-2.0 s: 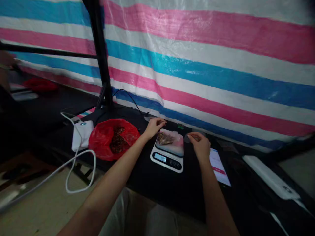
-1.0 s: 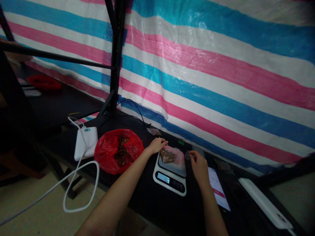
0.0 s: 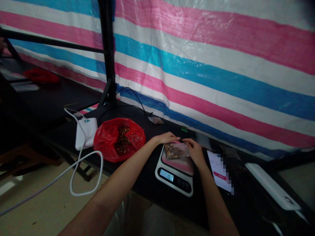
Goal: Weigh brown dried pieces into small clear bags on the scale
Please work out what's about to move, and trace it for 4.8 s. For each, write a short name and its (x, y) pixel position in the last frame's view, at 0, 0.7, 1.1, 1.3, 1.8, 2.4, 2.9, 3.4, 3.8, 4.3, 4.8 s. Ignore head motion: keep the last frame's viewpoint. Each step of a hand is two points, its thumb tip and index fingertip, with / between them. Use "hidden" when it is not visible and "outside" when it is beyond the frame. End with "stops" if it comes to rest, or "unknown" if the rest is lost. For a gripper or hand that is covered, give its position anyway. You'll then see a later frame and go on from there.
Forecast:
small clear bag of brown pieces: (176, 151) (177, 152) (177, 152) (177, 152) (177, 152) (177, 152) (177, 152) (177, 150) (176, 138) (178, 140) (179, 143)
left hand: (180, 139)/(178, 144) (167, 126)/(167, 132) (161, 128)/(164, 126) (161, 128)/(164, 126) (161, 129)/(162, 131) (115, 130)/(119, 126) (160, 153)/(170, 146) (178, 135)/(179, 132) (178, 130)/(176, 131) (176, 128)/(176, 129) (175, 129)/(176, 132)
right hand: (188, 143)/(183, 141) (187, 141)/(185, 139) (189, 139)/(189, 138) (189, 140)/(189, 139) (194, 137)/(194, 134) (122, 130)/(122, 126) (196, 153)/(193, 152) (186, 149)/(185, 147) (185, 136)/(184, 133) (189, 136)/(185, 135) (189, 136)/(185, 136)

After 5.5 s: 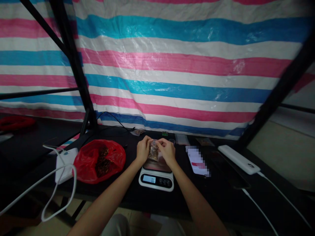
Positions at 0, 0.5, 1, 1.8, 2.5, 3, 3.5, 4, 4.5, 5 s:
small clear bag of brown pieces: (154, 150) (153, 150) (152, 150) (153, 151) (153, 148) (153, 150) (176, 145) (198, 141) stops
left hand: (151, 139)/(152, 142) (153, 140)/(155, 141) (152, 139)/(153, 140) (155, 141)/(155, 141) (153, 138)/(153, 142) (154, 139)/(154, 145) (141, 133)/(140, 129) (144, 136)/(146, 135) (144, 138)/(148, 139) (151, 141)/(152, 139)
right hand: (157, 141)/(156, 144) (156, 141)/(156, 143) (156, 141)/(156, 142) (156, 141)/(158, 143) (158, 140)/(161, 143) (156, 141)/(157, 144) (208, 139)/(224, 138) (186, 146)/(184, 141) (182, 145)/(182, 147) (172, 136)/(171, 135)

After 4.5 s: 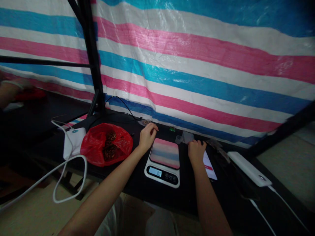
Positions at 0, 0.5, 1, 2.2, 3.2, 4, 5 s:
small clear zip bag: hidden (178, 123) (165, 130) (164, 128) (163, 132) (166, 138) (165, 136)
left hand: (154, 130)/(159, 131) (162, 135)/(163, 133) (167, 137)/(166, 139) (166, 140)/(166, 142) (164, 138)/(164, 138) (171, 145)/(170, 130) (171, 144)/(169, 131)
right hand: (191, 144)/(190, 146) (185, 133)/(183, 132) (169, 138)/(168, 137) (170, 141)/(168, 138) (173, 137)/(171, 135) (171, 136)/(169, 135) (168, 138)/(167, 135)

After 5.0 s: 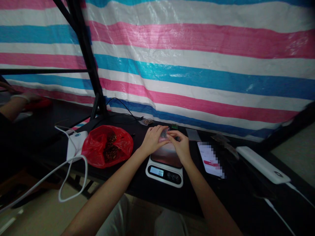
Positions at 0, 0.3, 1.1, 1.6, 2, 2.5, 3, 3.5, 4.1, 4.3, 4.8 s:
small clear zip bag: (164, 134) (165, 134) (165, 136) (165, 137) (168, 145) (159, 150) stops
small clear plastic cup: hidden hidden hidden hidden (182, 137) (186, 133) (99, 154) (120, 145) (118, 145) stops
red plastic bag of dried pieces: (108, 146) (108, 146) (108, 146) (108, 146) (108, 146) (108, 146) (111, 145) (116, 145) (123, 141) (122, 142) (118, 143)
left hand: (171, 142)/(169, 128) (170, 141)/(167, 127) (170, 140)/(168, 128) (170, 140)/(167, 129) (172, 153)/(171, 141) (148, 142)/(150, 134) (85, 152)/(93, 146) (103, 140)/(101, 139) (104, 137)/(108, 137) (104, 135)/(108, 134) (102, 135)/(108, 133)
right hand: (168, 135)/(167, 133) (169, 134)/(168, 132) (167, 136)/(168, 135) (175, 132)/(175, 131) (182, 140)/(185, 131) (182, 132)/(188, 127) (105, 158)/(98, 148) (125, 148)/(123, 143) (121, 145)/(121, 142) (120, 147)/(119, 142) (117, 148)/(114, 141)

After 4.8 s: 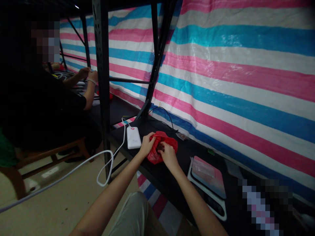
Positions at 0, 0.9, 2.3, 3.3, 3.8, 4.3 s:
small clear zip bag: (205, 170) (205, 170) (213, 156) (204, 155) (206, 149) (201, 137)
small clear plastic cup: (160, 148) (194, 148) (222, 155) (210, 200) (208, 183) (214, 159)
red plastic bag of dried pieces: (161, 147) (159, 147) (155, 145) stops
white digital kitchen scale: (208, 185) (208, 185) (208, 185) (208, 185) (206, 174) (199, 160)
left hand: (156, 136)/(158, 136) (150, 134)/(148, 127) (218, 162)/(216, 151) (211, 150)/(208, 144) (214, 144)/(211, 140) (206, 134)/(202, 127)
right hand: (160, 151)/(158, 144) (195, 150)/(194, 143) (227, 159)/(230, 153) (210, 207)/(217, 202) (203, 184)/(206, 181) (215, 157)/(215, 156)

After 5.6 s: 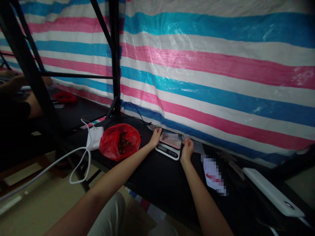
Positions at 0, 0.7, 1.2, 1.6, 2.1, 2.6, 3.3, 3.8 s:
small clear plastic cup: (185, 140) (125, 150) (129, 143) (126, 139) (125, 140) (124, 140) (134, 139) (188, 165)
red plastic bag of dried pieces: (120, 142) (120, 143) (122, 140) (123, 139) (122, 138) (123, 137) (114, 136) (114, 136)
left hand: (161, 128)/(161, 129) (102, 140)/(107, 139) (111, 137)/(111, 128) (114, 137)/(117, 129) (115, 134)/(116, 125) (115, 134)/(121, 126) (109, 123)/(103, 110) (150, 127)/(153, 122)
right hand: (187, 138)/(187, 137) (125, 152)/(123, 145) (130, 147)/(131, 140) (127, 142)/(126, 138) (125, 141)/(125, 137) (125, 142)/(123, 134) (135, 141)/(136, 135) (185, 165)/(191, 159)

